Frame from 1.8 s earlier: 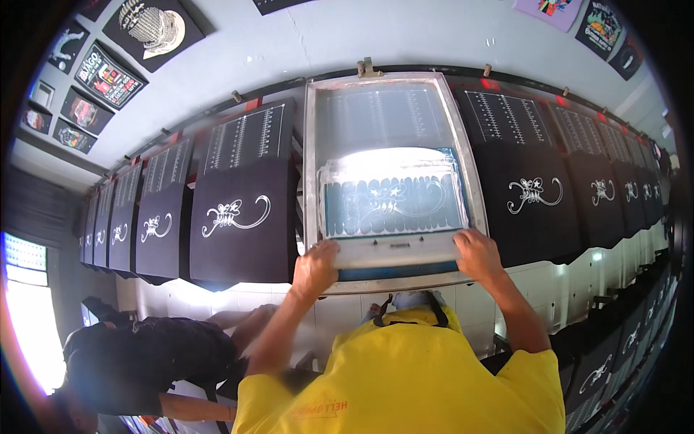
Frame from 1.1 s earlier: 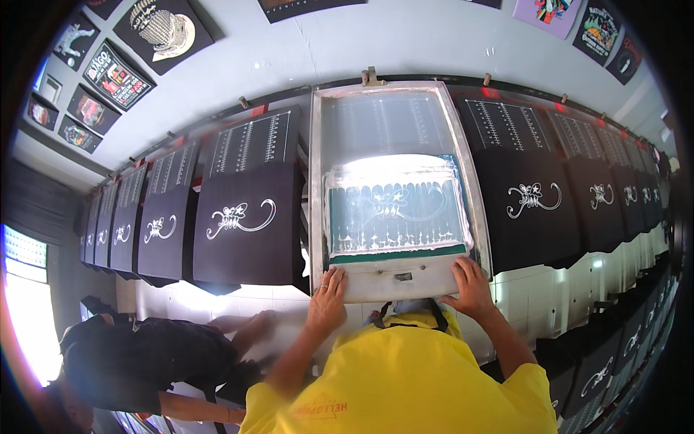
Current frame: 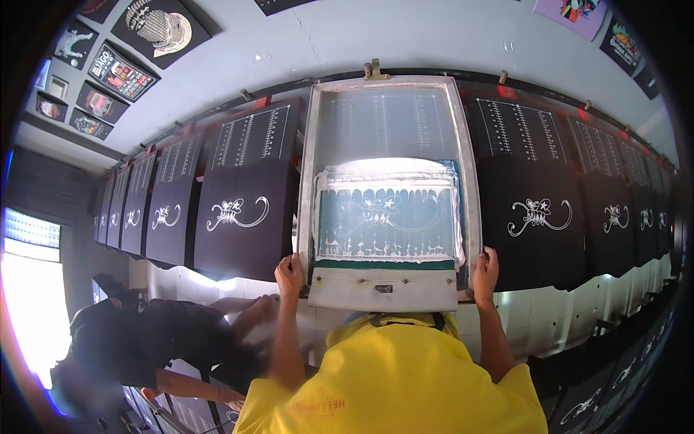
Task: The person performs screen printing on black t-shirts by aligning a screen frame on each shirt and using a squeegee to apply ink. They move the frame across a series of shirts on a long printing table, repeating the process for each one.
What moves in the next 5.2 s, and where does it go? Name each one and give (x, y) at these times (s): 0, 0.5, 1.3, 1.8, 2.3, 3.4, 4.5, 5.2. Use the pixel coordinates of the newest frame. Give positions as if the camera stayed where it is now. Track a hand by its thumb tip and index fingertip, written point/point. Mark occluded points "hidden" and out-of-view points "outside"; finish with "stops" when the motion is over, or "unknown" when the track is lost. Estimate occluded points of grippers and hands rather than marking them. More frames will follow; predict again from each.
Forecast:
metal screen printing frame: (385, 181) (390, 185) (397, 186) (397, 181) (402, 180) (391, 182) (407, 173) (406, 175)
metal squeegee with green blade: (383, 289) (384, 283) (389, 279) (393, 268) (395, 270) (387, 272) (398, 229) (405, 169)
left hand: (295, 255)/(295, 260) (292, 250)/(292, 257) (309, 241)/(309, 246) (313, 234)/(313, 239) (316, 234)/(318, 235) (316, 267)/(320, 268) (382, 286)/(393, 296) (382, 289)/(381, 300)
right hand: (481, 255)/(481, 250) (483, 249)/(482, 243) (491, 259)/(493, 253) (492, 252)/(493, 247) (494, 254)/(496, 247) (448, 273)/(454, 260) (417, 248)/(413, 236) (425, 189)/(430, 174)

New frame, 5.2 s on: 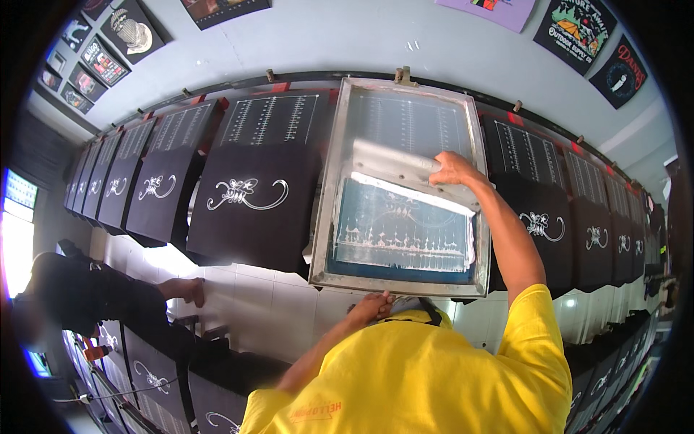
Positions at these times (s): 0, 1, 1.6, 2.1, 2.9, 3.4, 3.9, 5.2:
metal squeegee with green blade: (413, 167) (404, 263) (405, 263) (407, 263) (404, 258) (407, 193) (411, 169) (398, 277)
left hand: (391, 293)/(391, 305) (387, 293)/(385, 302) (389, 299)/(389, 310) (344, 266)/(350, 256) (341, 253)/(349, 244) (348, 187)/(354, 180) (343, 166)/(351, 162) (316, 246)/(306, 231)
right hand: (435, 183)/(435, 172) (425, 282)/(426, 268) (425, 279)/(424, 264) (461, 272)/(460, 262) (463, 265)/(462, 259) (466, 200)/(465, 197) (475, 178)/(473, 178) (482, 261)/(489, 246)

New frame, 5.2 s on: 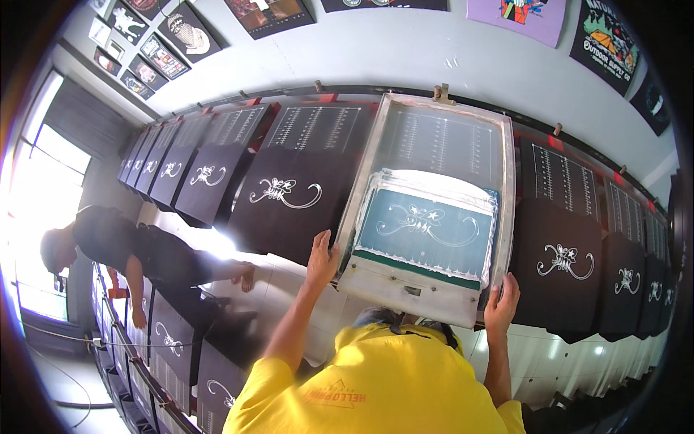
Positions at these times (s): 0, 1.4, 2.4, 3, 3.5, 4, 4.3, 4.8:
metal screen printing frame: (434, 201) (505, 218) (563, 233) (564, 232) (564, 233) (570, 237) (570, 237) (565, 233)
metal squeegee with green blade: (411, 290) (480, 314) (543, 320) (544, 319) (541, 320) (554, 320) (552, 312) (569, 290)
left hand: (340, 247)/(334, 232) (394, 261)/(391, 269) (489, 278)/(479, 277) (487, 278)/(479, 283) (484, 278)/(476, 283) (520, 303)/(517, 301) (537, 343)/(532, 346) (542, 331)/(545, 338)
right hand: (497, 288)/(507, 274) (561, 295)/(562, 289) (595, 303)/(596, 297) (597, 300)/(597, 294) (595, 300)/(594, 295) (577, 327)/(584, 308) (568, 333)/(570, 311) (576, 304)/(582, 292)

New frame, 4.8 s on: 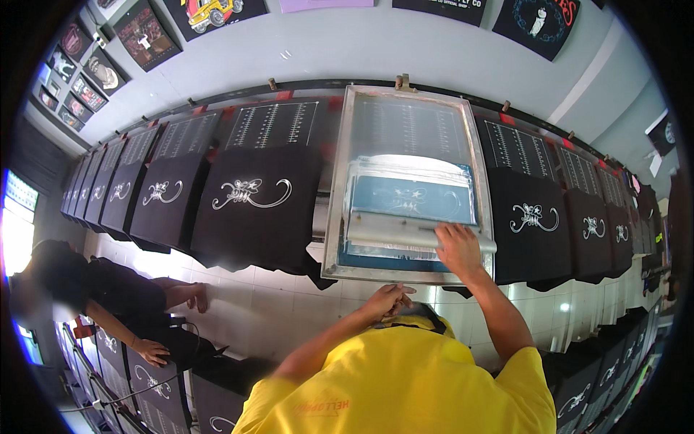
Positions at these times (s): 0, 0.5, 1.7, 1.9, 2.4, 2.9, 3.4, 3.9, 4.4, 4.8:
metal squeegee with green blade: (419, 233) (414, 192) (402, 246) (409, 249) (406, 250) (404, 249) (406, 184) (406, 204) (403, 271) (406, 271)
left hand: (402, 283)/(413, 292) (399, 286)/(402, 298) (363, 250)/(364, 234) (358, 251)/(361, 240) (350, 251)/(359, 238) (349, 241)/(360, 229) (354, 178)/(360, 172) (350, 201)/(357, 193) (347, 278)/(360, 260) (361, 277)/(359, 252)
right hand: (440, 248)/(440, 233) (435, 199)/(436, 186) (442, 255)/(439, 235) (468, 261)/(466, 245) (469, 264)/(472, 254) (468, 247)/(468, 240) (465, 188)/(465, 184) (473, 210)/(473, 206) (452, 288)/(461, 267) (469, 276)/(475, 259)

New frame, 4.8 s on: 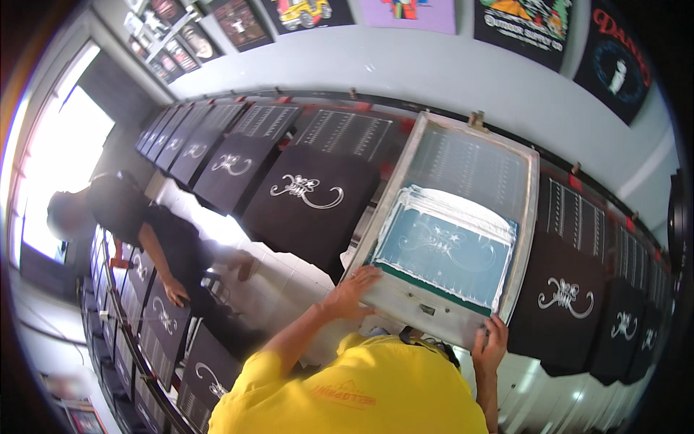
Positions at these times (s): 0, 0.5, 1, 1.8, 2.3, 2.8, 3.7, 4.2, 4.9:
metal screen printing frame: (458, 217) (454, 217) (456, 220) (526, 252) (563, 271) (564, 265) (564, 265) (581, 272) (570, 273)
metal squeegee with green blade: (423, 307) (423, 308) (420, 309) (488, 345) (529, 351) (531, 345) (524, 345) (541, 349) (549, 342)
left hand: (373, 298)/(380, 275) (353, 254)/(352, 254) (351, 248)/(350, 248) (417, 290)/(413, 288) (482, 306)/(477, 303) (483, 301)/(478, 298) (478, 301)/(471, 300) (513, 359)/(509, 360) (529, 355)/(528, 366)
right hand: (476, 334)/(490, 319) (508, 317)/(512, 310) (511, 309)/(513, 304) (566, 338)/(567, 332) (588, 344)/(589, 338) (588, 336)/(589, 331) (584, 335)/(584, 332) (574, 354)/(581, 340) (558, 356)/(564, 346)

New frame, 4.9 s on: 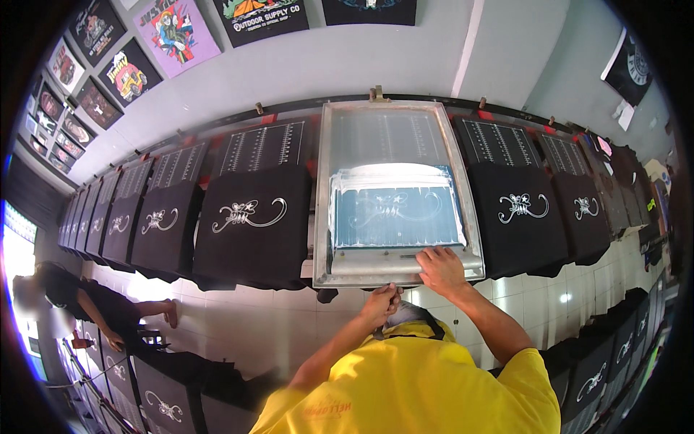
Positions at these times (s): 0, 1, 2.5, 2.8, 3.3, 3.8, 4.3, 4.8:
metal squeegee with green blade: (403, 261) (393, 191) (399, 240) (401, 267) (398, 238) (392, 184) (397, 213) (396, 271)
left hand: (393, 282)/(399, 293) (390, 288)/(395, 298) (340, 247)/(347, 238) (340, 272)/(347, 261) (339, 243)/(346, 231) (338, 188)/(342, 184) (336, 217)/(342, 208) (338, 287)/(348, 268)
right hand: (425, 271)/(422, 258) (421, 200)/(418, 190) (457, 246)/(458, 235) (457, 272)/(459, 261) (454, 236)/(453, 231) (446, 185)/(445, 182) (457, 213)/(457, 210) (441, 286)/(449, 265)

